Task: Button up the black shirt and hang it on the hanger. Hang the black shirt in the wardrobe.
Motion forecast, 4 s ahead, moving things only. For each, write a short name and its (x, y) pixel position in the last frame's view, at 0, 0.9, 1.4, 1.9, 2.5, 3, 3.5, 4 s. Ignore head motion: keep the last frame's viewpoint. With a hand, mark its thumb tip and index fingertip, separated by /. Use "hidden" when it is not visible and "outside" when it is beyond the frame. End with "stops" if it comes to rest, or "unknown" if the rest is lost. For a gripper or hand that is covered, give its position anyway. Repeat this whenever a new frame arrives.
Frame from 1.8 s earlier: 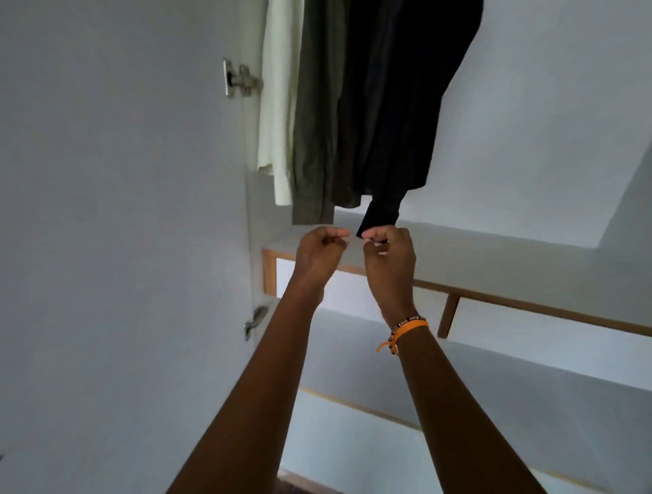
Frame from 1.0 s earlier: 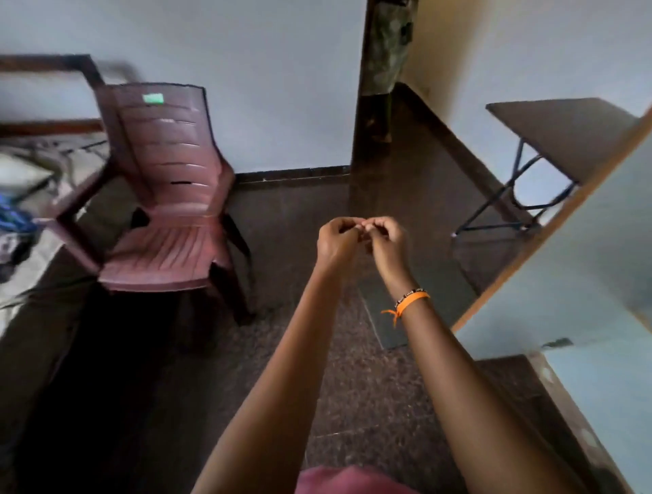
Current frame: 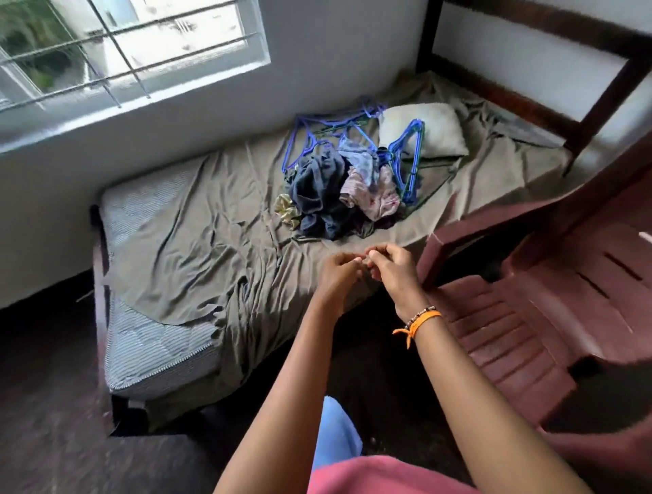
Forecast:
navy striped shorts: (319, 188) (319, 188) (333, 150) (298, 96) (330, 121) (312, 78) (303, 67) (302, 68)
left hand: (357, 263)/(368, 261) (308, 182)/(313, 179) (305, 130)/(325, 127) (315, 62)/(316, 54) (300, 35)/(313, 46) outside outside outside
right hand: (371, 253)/(365, 254) (307, 180)/(310, 182) (317, 72)/(312, 82) (324, 8)/(309, 43) (328, 48)/(318, 50) outside outside outside

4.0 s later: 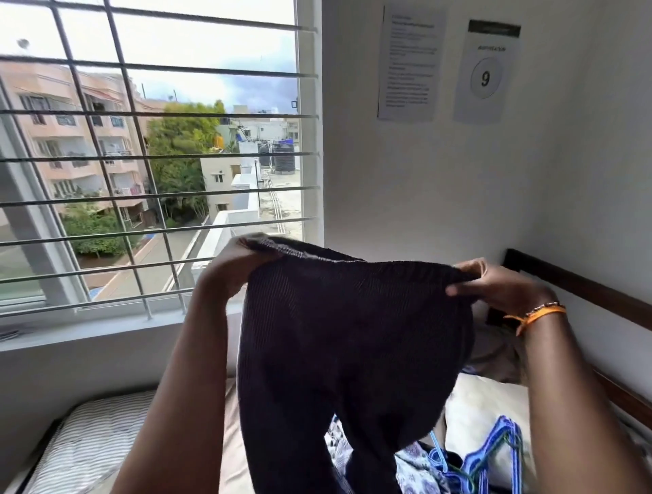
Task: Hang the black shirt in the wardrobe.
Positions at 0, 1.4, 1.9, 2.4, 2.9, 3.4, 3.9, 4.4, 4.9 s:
navy striped shorts: (346, 362) (385, 184) (364, 190) (354, 242) (349, 459) (363, 379) (375, 401) (367, 335) (380, 371)
left hand: (291, 256)/(287, 248) (332, 59)/(320, 60) (301, 33)/(294, 63) (280, 98)/(313, 129) (284, 374)/(283, 362) (302, 313)/(307, 322) (309, 311)/(309, 320) (327, 291)/(301, 266) (321, 300)/(328, 286)
right hand: (440, 299)/(433, 292) outside outside (424, 89)/(410, 99) (378, 358)/(367, 376) (420, 312)/(392, 333) (422, 321)/(424, 335) (413, 302)/(414, 304) (425, 299)/(426, 304)

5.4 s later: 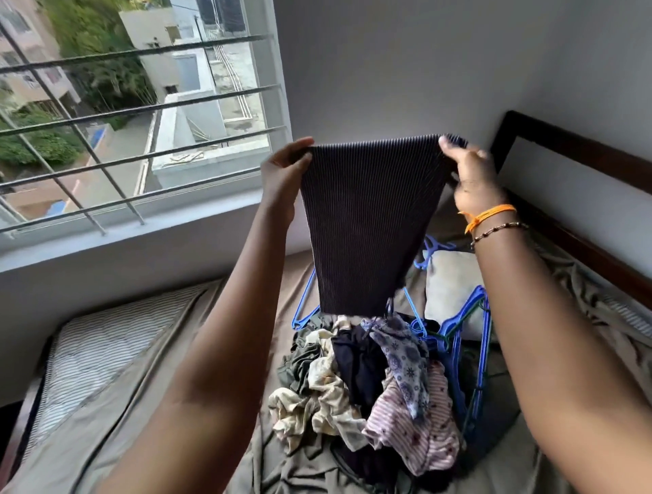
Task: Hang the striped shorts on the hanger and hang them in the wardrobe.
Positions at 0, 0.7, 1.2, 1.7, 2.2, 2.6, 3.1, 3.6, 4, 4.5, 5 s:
navy striped shorts: (372, 219) (380, 362) (379, 359) (378, 355) (375, 352) (374, 353) (371, 342) (364, 352) (361, 337) stops
green plastic hanger: hidden (504, 387) (495, 381) (466, 336) (376, 410) (375, 408) (388, 401) (374, 353) (370, 360) (371, 366) (374, 366)
left hand: (309, 163)/(307, 143) (343, 436)/(326, 416) (352, 429)/(349, 428) (366, 428)/(367, 429) (343, 436)/(347, 438) (334, 420)/(331, 423) (326, 424)/(331, 419) (318, 392)/(323, 396) (321, 388)/(324, 389) (324, 391)/(326, 391) (330, 363)/(324, 366)
right hand: (435, 140)/(441, 147) (438, 436)/(433, 430) (470, 393)/(474, 384) (463, 373)/(457, 369) (408, 453)/(392, 446) (392, 441)/(383, 418) (384, 378)/(387, 388) (356, 395)/(364, 410) (358, 342)/(369, 352) (388, 358)/(384, 352) (390, 344)/(395, 348)

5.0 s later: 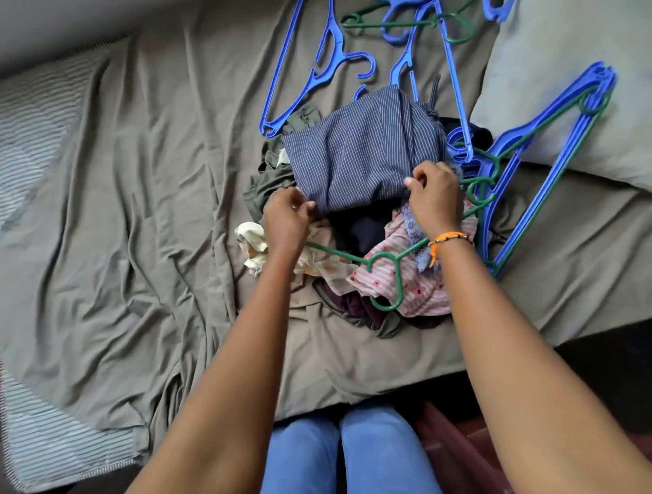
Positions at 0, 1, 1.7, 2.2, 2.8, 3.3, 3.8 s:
navy striped shorts: (362, 155) (343, 116) (368, 283) outside hidden hidden hidden
green plastic hanger: (379, 224) (402, 86) hidden hidden hidden hidden hidden
left hand: (311, 201)/(303, 204) (235, 176)/(236, 157) (499, 303)/(529, 202) outside outside outside unknown
right hand: (410, 177)/(417, 183) (405, 80)/(416, 87) unknown

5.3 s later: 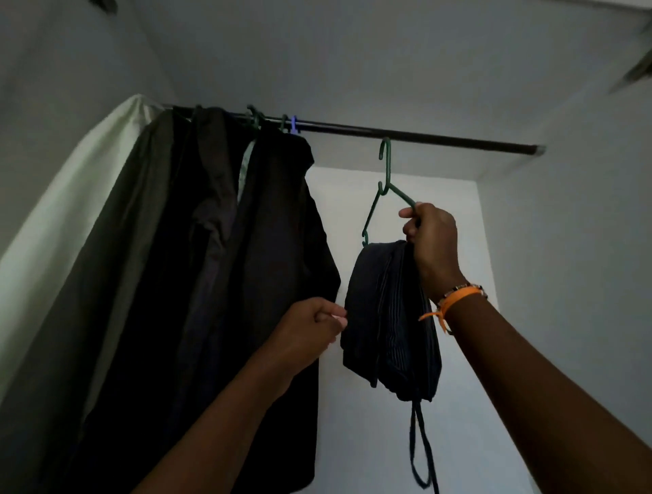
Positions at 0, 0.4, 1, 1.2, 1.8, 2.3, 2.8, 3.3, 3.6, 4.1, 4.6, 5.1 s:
navy striped shorts: (392, 316) (366, 240) (333, 229) (333, 240) (329, 240) (329, 240) hidden hidden hidden hidden hidden hidden
green plastic hanger: (389, 214) (367, 168) (340, 164) (329, 169) (321, 176) hidden hidden hidden hidden hidden hidden hidden
left hand: (344, 316)/(351, 312) (352, 251)/(350, 245) (327, 235)/(323, 232) (323, 226)/(319, 219) (316, 298)/(322, 285) outside unknown
right hand: (416, 212)/(397, 219) (385, 147)/(374, 159) (358, 141)/(353, 145) (341, 150)/(336, 157) (322, 317)/(305, 312) outside unknown

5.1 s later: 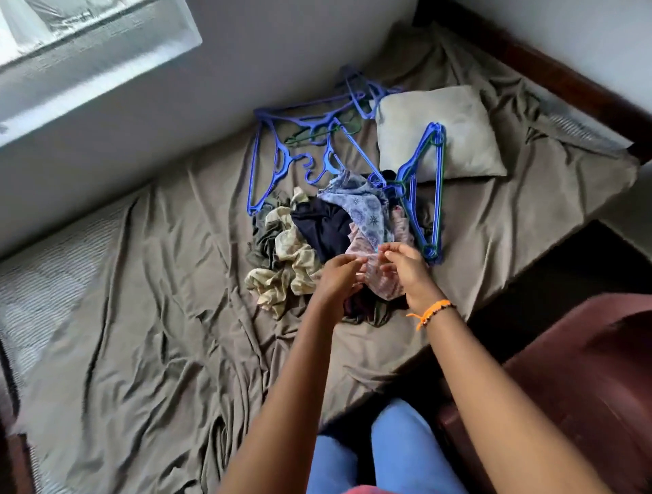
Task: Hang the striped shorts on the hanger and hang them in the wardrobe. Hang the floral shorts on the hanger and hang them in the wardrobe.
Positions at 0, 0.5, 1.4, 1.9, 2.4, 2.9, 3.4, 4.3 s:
blue floral shorts: (362, 206) (360, 199) (349, 192) (375, 126) (343, 61) (356, 224) stops
green plastic hanger: (426, 194) (426, 194) (426, 194) (426, 194) (426, 194) (426, 194) (430, 187) (363, 275)
left hand: (363, 260)/(370, 260) (355, 236)/(360, 234) (344, 218)/(351, 213) (328, 53)/(322, 52) outside (347, 280)/(344, 284) (376, 266)/(380, 266) (332, 291)/(335, 289)
right hand: (388, 256)/(378, 251) (367, 222)/(374, 224) (383, 218)/(366, 211) (361, 46)/(357, 13) outside (394, 276)/(394, 280) (417, 236)/(415, 227) (394, 313)/(379, 311)

